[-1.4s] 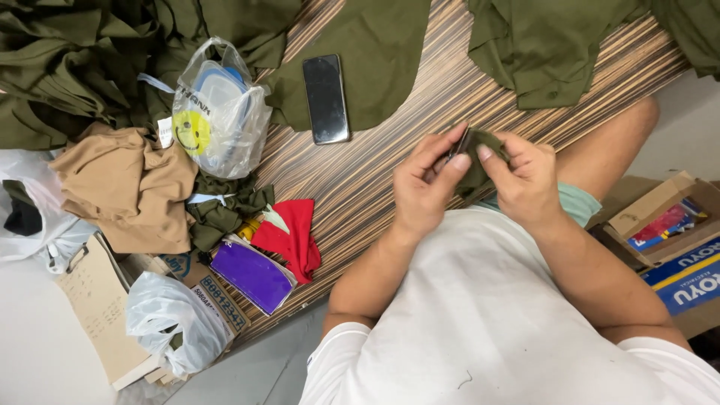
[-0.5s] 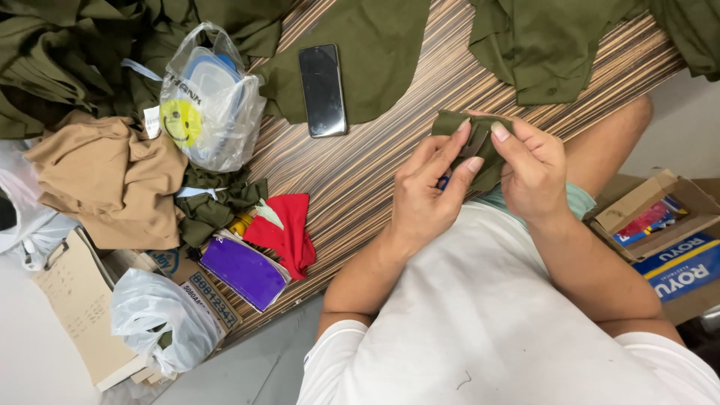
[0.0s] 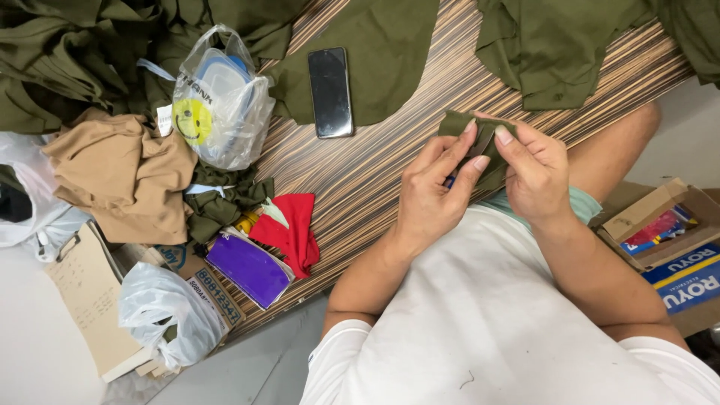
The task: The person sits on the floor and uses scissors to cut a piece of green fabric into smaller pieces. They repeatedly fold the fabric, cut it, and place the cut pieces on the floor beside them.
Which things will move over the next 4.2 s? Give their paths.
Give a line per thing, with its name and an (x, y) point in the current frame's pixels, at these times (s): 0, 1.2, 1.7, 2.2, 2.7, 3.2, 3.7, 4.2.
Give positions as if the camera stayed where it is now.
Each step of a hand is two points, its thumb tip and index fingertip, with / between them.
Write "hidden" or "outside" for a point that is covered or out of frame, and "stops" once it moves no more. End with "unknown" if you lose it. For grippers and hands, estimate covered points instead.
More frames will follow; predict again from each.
blue-handled thread snips: (465, 159) (453, 145) (367, 118) (447, 141) (440, 132) (434, 140) (427, 154) (405, 147)
olive green fabric piece: (481, 152) (486, 183) (501, 172) (499, 187) (492, 174) (482, 179) (478, 180) (490, 179)
left hand: (482, 159)/(474, 126) (449, 139)/(466, 115) (358, 102)/(367, 79) (476, 146)/(468, 154) (460, 130)/(448, 150) (455, 130)/(461, 152) (431, 117)/(444, 137) (409, 108)/(424, 128)
right hand: (500, 128)/(482, 116) (484, 141)/(481, 146) (505, 139)/(505, 143) (495, 155)/(491, 146) (485, 145)/(480, 139) (469, 160)/(470, 157) (469, 163)/(469, 152) (478, 162)/(474, 152)

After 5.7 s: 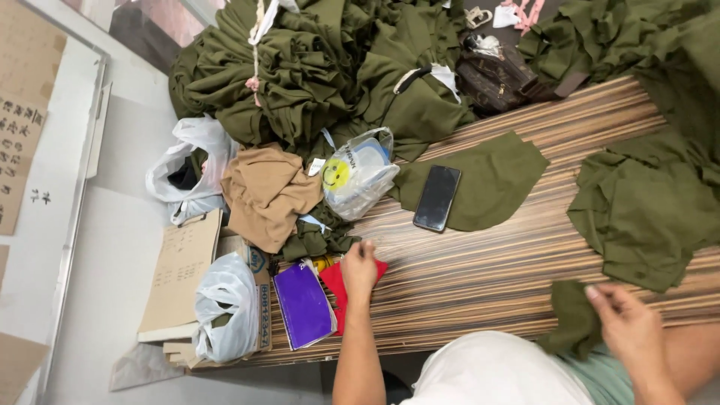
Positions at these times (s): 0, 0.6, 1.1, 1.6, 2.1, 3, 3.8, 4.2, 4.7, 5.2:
blue-handled thread snips: (362, 252) (384, 273) (401, 291) (401, 291) (401, 291) (401, 291) (401, 291) (401, 291) hidden hidden
olive green fabric piece: (574, 317) (558, 298) (515, 312) (540, 278) (523, 293) (534, 275) (515, 277) (477, 215) (517, 229) (492, 191)
left hand: (369, 243)/(370, 249) (417, 275)/(408, 281) (531, 311)/(533, 273) (463, 247)/(462, 247) (442, 241)/(440, 249) (464, 257)/(461, 259) (458, 217)/(434, 197) (457, 220)/(462, 190) (464, 247)/(468, 232) (442, 195)/(438, 199)
right hand: (592, 292)/(592, 293) (575, 282)/(585, 283) (527, 299)/(524, 287) (627, 278)/(640, 284) (640, 280)/(626, 290) (593, 291)/(605, 270) (514, 267)/(523, 267) (492, 229)/(472, 213) (561, 174)/(567, 192) (531, 137)/(536, 144)

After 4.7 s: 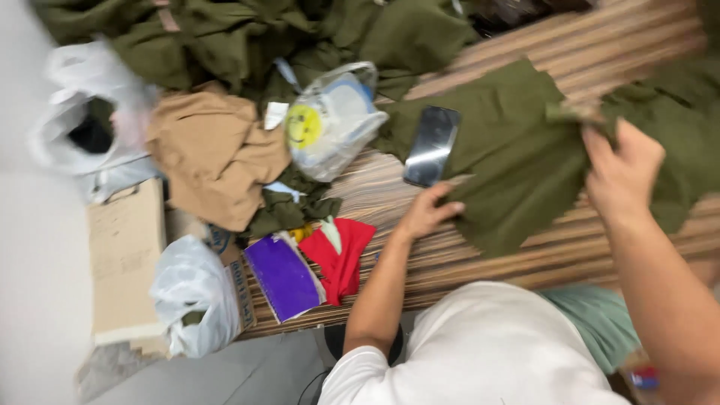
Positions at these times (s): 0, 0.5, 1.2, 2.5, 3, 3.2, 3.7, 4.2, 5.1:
blue-handled thread snips: hidden hidden hidden hidden hidden hidden hidden (414, 252) (493, 272)
olive green fabric piece: (521, 182) (483, 127) (484, 122) (466, 135) stops
olive green fabric piece: hidden hidden hidden hidden hidden hidden (635, 196) (633, 223) (521, 258)
black smartphone: (431, 146) (431, 132) (426, 148) (428, 128) (456, 133) (459, 133) (450, 148) stops
left hand: (462, 206)/(465, 187) (433, 141)/(426, 145) (409, 160)/(406, 146) (436, 177)/(425, 150) (458, 168)/(444, 133) (471, 171)/(445, 136) (410, 259)/(402, 247) (412, 259)/(408, 249) (491, 272)/(483, 267)
right hand: (591, 123)/(594, 145) (540, 61)/(543, 69) (435, 172)/(448, 126) (437, 176)/(440, 136) (453, 225)/(440, 214) (601, 179)/(604, 167) outside (598, 253)/(595, 256) (545, 242)/(539, 243)

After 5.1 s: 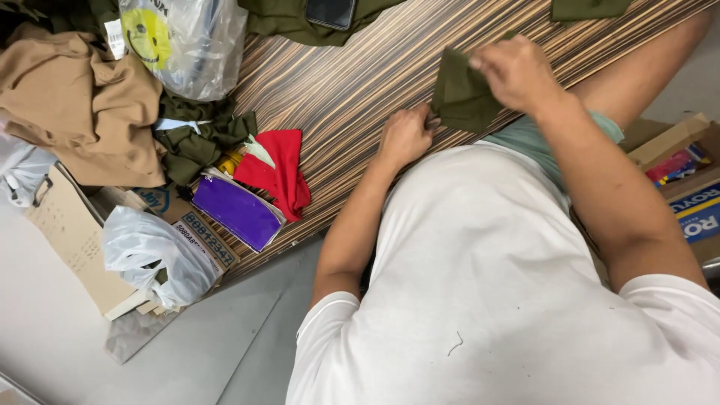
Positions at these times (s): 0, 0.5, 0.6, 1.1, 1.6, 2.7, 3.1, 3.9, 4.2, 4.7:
blue-handled thread snips: (429, 119) (406, 108) (411, 108) (406, 107) (403, 76) (459, 95) (458, 82) (492, 87) (492, 82) (468, 94)
olive green fabric piece: (464, 92) (476, 69) (480, 68) (481, 68) (466, 72) (480, 118) (495, 101) (511, 82) (522, 84) (484, 106)
left hand: (434, 122)/(425, 119) (416, 107)/(412, 104) (420, 109)/(419, 101) (419, 104)/(410, 106) (412, 65)/(408, 85) (472, 95)/(477, 70) (495, 93)/(483, 61) (516, 79)/(506, 89) (518, 74)/(516, 78) (465, 91)/(489, 81)
right hand: (480, 61)/(474, 64) (453, 92)/(459, 83) (443, 116)/(446, 97) (450, 105)/(450, 98) (464, 95)/(460, 92) (480, 88)/(481, 80) (514, 75)/(508, 69) (545, 91)/(544, 79) (561, 101)/(576, 57) (522, 104)/(508, 94)

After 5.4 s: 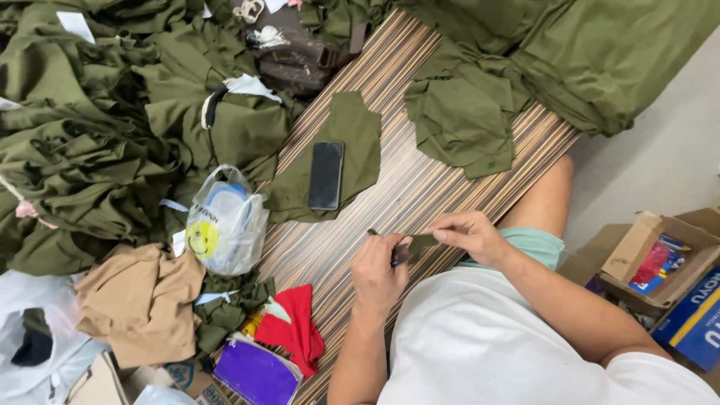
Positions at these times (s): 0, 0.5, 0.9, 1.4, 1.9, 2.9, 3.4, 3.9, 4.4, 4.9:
blue-handled thread snips: (399, 253) (398, 239) (392, 251) (394, 211) (402, 211) (458, 220) (457, 219) (462, 219) (457, 221) (452, 222)
olive green fabric piece: (416, 244) (412, 227) (431, 233) (447, 222) (462, 224) (469, 215) (472, 228) (477, 229) (484, 238) (487, 256)
left hand: (408, 239)/(404, 240) (407, 224)/(402, 224) (403, 235)/(403, 225) (409, 198)/(420, 200) (430, 212)/(394, 188) (468, 222)/(456, 195) (470, 221)/(456, 193) (474, 219)/(468, 195) (470, 220)/(468, 194) (467, 218)/(469, 193)
right hand: (434, 235)/(427, 236) (452, 209)/(447, 202) (448, 211)/(434, 213) (464, 191)/(448, 201) (479, 189)/(464, 200) (487, 183)/(465, 190) (486, 207)/(484, 204) (477, 216)/(473, 225) (488, 224)/(479, 221) (488, 221)/(482, 210)

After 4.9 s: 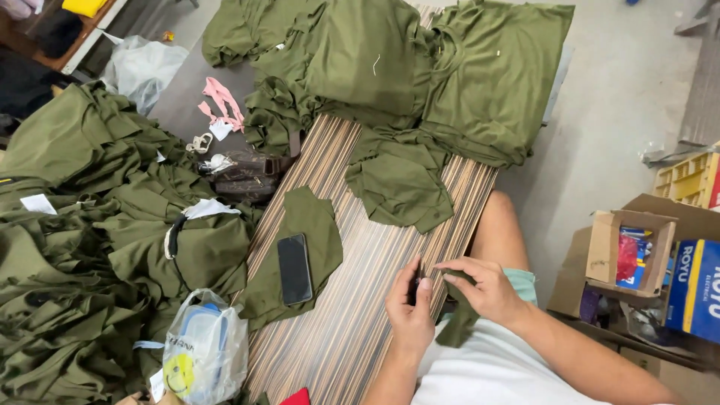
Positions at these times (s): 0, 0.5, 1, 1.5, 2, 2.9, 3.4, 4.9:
blue-handled thread snips: (414, 288) (427, 284) (430, 288) (407, 298) (410, 313) (390, 303) (392, 265) (423, 266)
olive green fabric piece: (458, 309) (455, 294) (461, 296) (442, 296) (445, 308) (469, 265) (447, 260) (456, 278)
left hand: (425, 281)/(420, 257) (438, 278)/(440, 257) (441, 277)/(443, 264) (423, 291)/(424, 272) (424, 298)/(426, 292) (407, 291)/(406, 306) (419, 254)/(412, 236) (443, 262)/(441, 255)
right hand: (447, 276)/(438, 268) (453, 271)/(451, 271) (466, 264)/(466, 267) (428, 285)/(430, 291) (433, 287)/(437, 301) (473, 235)/(476, 252) (459, 222)/(466, 249) (448, 255)/(448, 254)

